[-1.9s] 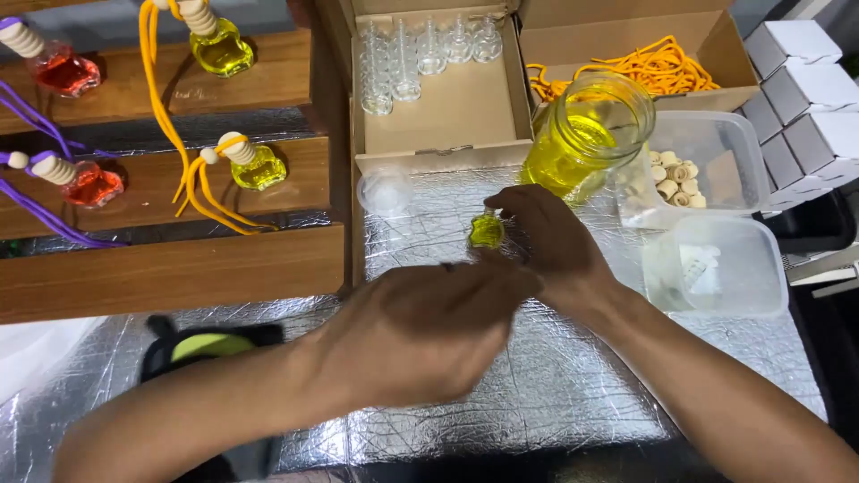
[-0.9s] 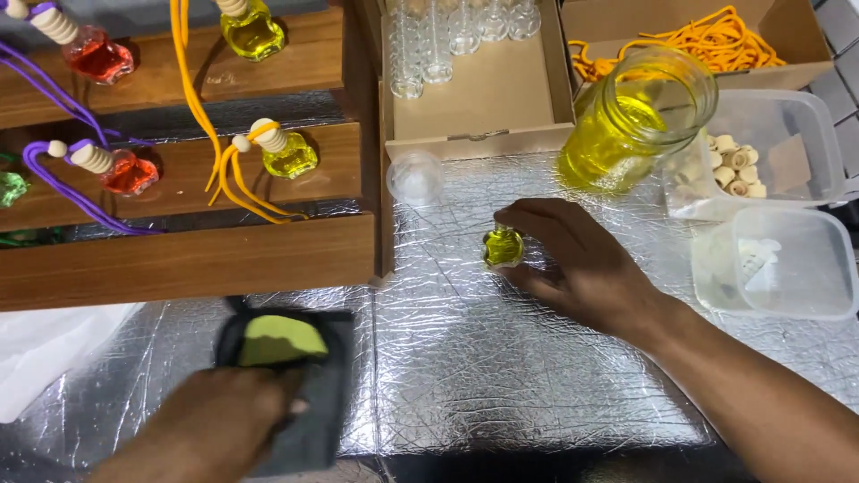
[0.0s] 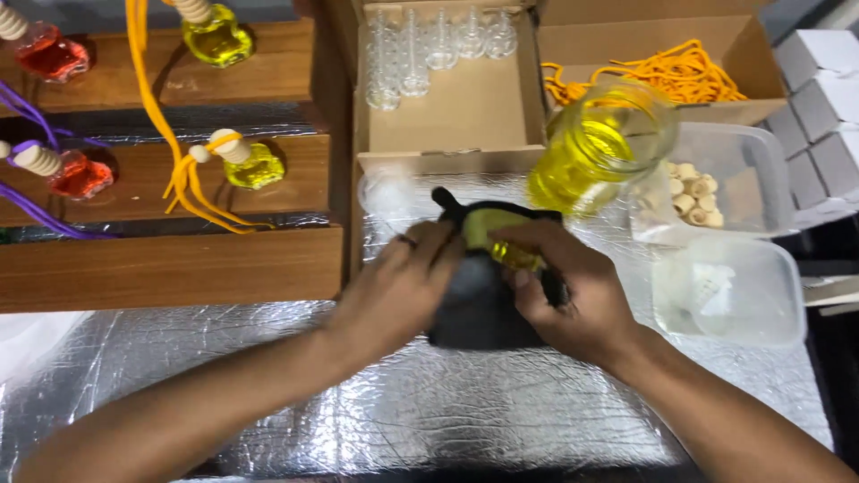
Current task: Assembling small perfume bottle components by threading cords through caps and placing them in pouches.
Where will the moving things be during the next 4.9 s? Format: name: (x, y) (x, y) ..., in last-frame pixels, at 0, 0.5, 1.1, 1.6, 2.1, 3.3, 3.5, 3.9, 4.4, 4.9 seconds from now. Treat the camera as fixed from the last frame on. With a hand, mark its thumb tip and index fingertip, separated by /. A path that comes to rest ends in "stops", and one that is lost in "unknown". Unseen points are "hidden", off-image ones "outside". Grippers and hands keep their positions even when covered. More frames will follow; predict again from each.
small glass bottle of yellow perfume: (517, 255) (504, 272) (487, 260) (470, 278) (466, 274) (485, 263) (479, 273) (466, 268) (460, 259) (467, 259)
black and green cloth: (493, 282) (473, 284) (464, 283) (467, 285) (460, 280) (458, 278) (458, 278) (454, 278) (452, 272) (457, 272)
left hand: (418, 279)/(464, 232) (441, 261)/(440, 266) (445, 266)/(459, 274) (444, 277)/(459, 276) (442, 276)/(432, 281) (432, 262)/(462, 248) (442, 275)/(465, 247) (444, 279)/(455, 255) (447, 276)/(450, 276) (450, 276)/(466, 244)
right hand: (522, 272)/(500, 239) (519, 265)/(490, 261) (500, 275)/(500, 245) (493, 293)/(476, 273) (489, 285)/(466, 253) (483, 299)/(518, 267) (477, 304)/(504, 274) (473, 290)/(478, 273) (475, 282)/(461, 244) (490, 271)/(476, 252)

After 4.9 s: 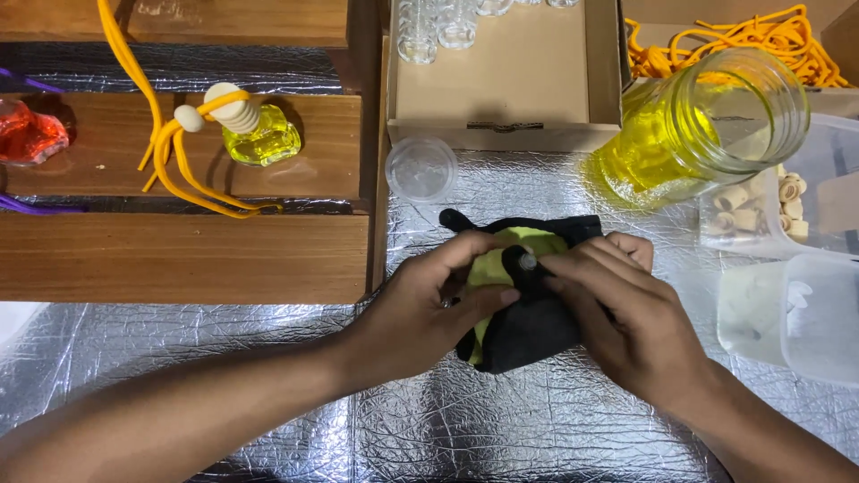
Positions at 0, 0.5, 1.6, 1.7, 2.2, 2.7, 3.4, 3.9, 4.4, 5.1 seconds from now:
small glass bottle of yellow perfume: (528, 270) (526, 259) (535, 271) (529, 271) (540, 277) (530, 293) (517, 312) (514, 293) (516, 289) (518, 283)
left hand: (510, 292)/(527, 250) (497, 266)/(509, 285) (486, 259)/(512, 285) (488, 260)/(525, 272) (515, 302)/(525, 252) (517, 313)/(532, 275) (501, 284)/(523, 272) (492, 268)/(511, 260) (502, 301)/(513, 258) (482, 278)/(505, 295)
right hand: (554, 285)/(540, 262) (565, 279)/(544, 245) (567, 293)/(572, 269) (564, 303)/(559, 278) (553, 304)/(549, 275) (546, 298)/(540, 280) (560, 285)/(554, 280) (577, 307)/(540, 267) (526, 307)/(528, 278) (535, 309)/(540, 279)

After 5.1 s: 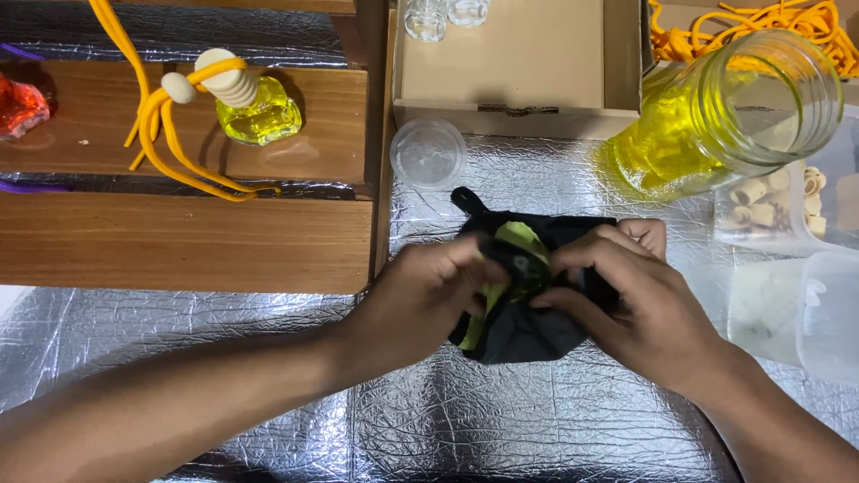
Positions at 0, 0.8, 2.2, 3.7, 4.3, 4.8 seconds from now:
small glass bottle of yellow perfume: (528, 275) (538, 262) hidden (537, 321) (584, 286) (626, 254)
black and green cloth: (533, 290) (533, 293) (538, 292) (533, 293) (534, 294) (553, 291)
left hand: (490, 269)/(513, 287) (511, 284)/(493, 308) (530, 315)/(546, 254) (512, 282)/(519, 306) (520, 300)/(543, 272) (526, 333)/(546, 230)
right hand: (543, 303)/(550, 271) (540, 294)/(554, 256) (567, 280)/(577, 275) (572, 296)/(556, 289) (565, 303)/(550, 284) (698, 256)/(692, 228)

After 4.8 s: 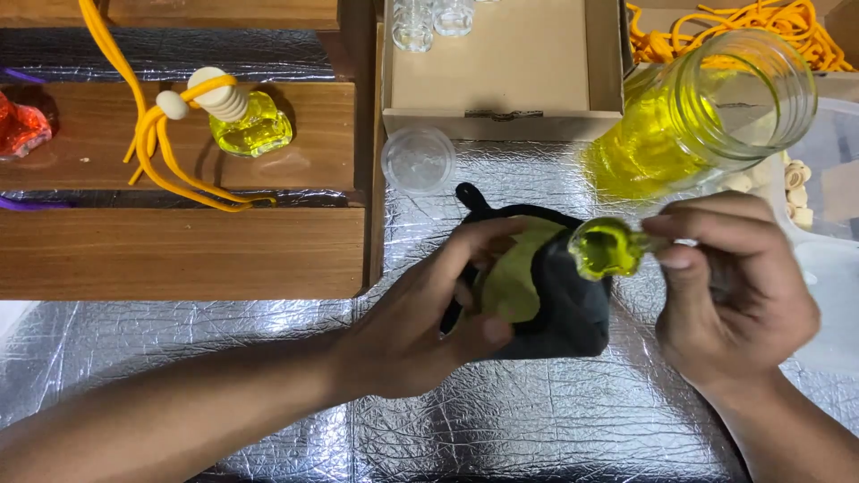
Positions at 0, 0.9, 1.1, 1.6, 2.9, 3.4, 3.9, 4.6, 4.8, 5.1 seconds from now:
small glass bottle of yellow perfume: (608, 248) (630, 217) (615, 207) (593, 213) (568, 249) (556, 205) (568, 206) (574, 214) (574, 208) (559, 205)
black and green cloth: (534, 284) (539, 282) (533, 306) (411, 403) (113, 351) stops
left hand: (506, 323)/(528, 226) (517, 347)/(557, 320) (528, 386)/(544, 350) (368, 477)/(376, 475) (603, 303)/(569, 236) (560, 240)/(532, 192) (550, 233)/(546, 187) (548, 238)/(543, 226) (547, 231)/(542, 213) (526, 205)/(533, 195)
right hand: (675, 246)/(670, 220) (692, 203)/(683, 189) (671, 205)/(664, 187) (638, 207)/(640, 193) (594, 233)/(605, 232) (597, 235)/(587, 190) (604, 220)/(615, 196) (616, 224)/(605, 196) (618, 224)/(603, 193) (602, 227)/(605, 205)

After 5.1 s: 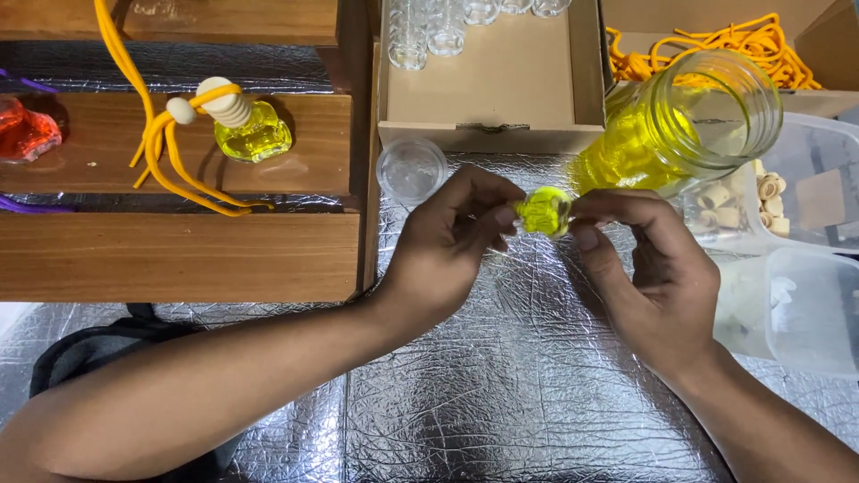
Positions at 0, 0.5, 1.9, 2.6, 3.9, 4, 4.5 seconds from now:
small glass bottle of yellow perfume: (545, 212) (531, 225) (516, 224) (508, 221) (515, 223) stops
left hand: (513, 211)/(519, 202) (520, 221)/(532, 206) (499, 224)/(513, 210) (504, 227)/(514, 206) (544, 330)/(595, 345) (536, 331)/(591, 350) (565, 344)/(584, 355)
right hand: (585, 232)/(587, 210) (548, 250)/(558, 212) (546, 253)/(533, 214) (556, 244)/(530, 213) outside outside (814, 206)/(757, 217)

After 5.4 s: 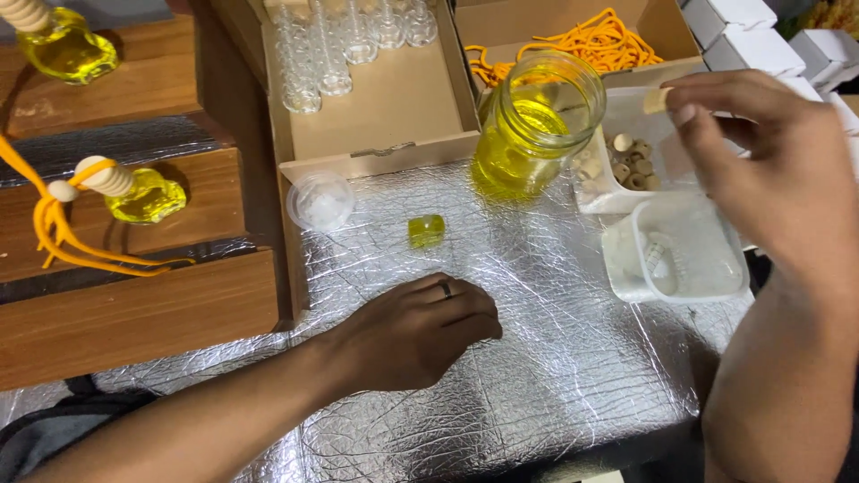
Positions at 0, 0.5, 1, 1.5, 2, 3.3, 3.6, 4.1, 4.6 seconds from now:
wooden bottle cap: (658, 101) (469, 273) (460, 285) hidden hidden (446, 286) (410, 251) (417, 242) (428, 250)
orange cord: hidden hidden hidden hidden hidden hidden (464, 368) (475, 347) (480, 345)
left hand: (473, 328)/(496, 333) (460, 303)/(447, 249) (453, 307)/(459, 290) (479, 343)/(495, 328) (478, 343)/(499, 324) (447, 307)/(461, 278) (408, 260)/(422, 235) (429, 260)/(416, 230) (436, 270)/(425, 240)
right hand: (683, 111)/(665, 103) (483, 266)/(473, 273) (533, 240)/(536, 226) (633, 42)/(615, 30) (567, 63)/(548, 67) (853, 111)/(812, 130) (470, 291)/(471, 255) (463, 268)/(467, 255) (469, 270)/(473, 255)

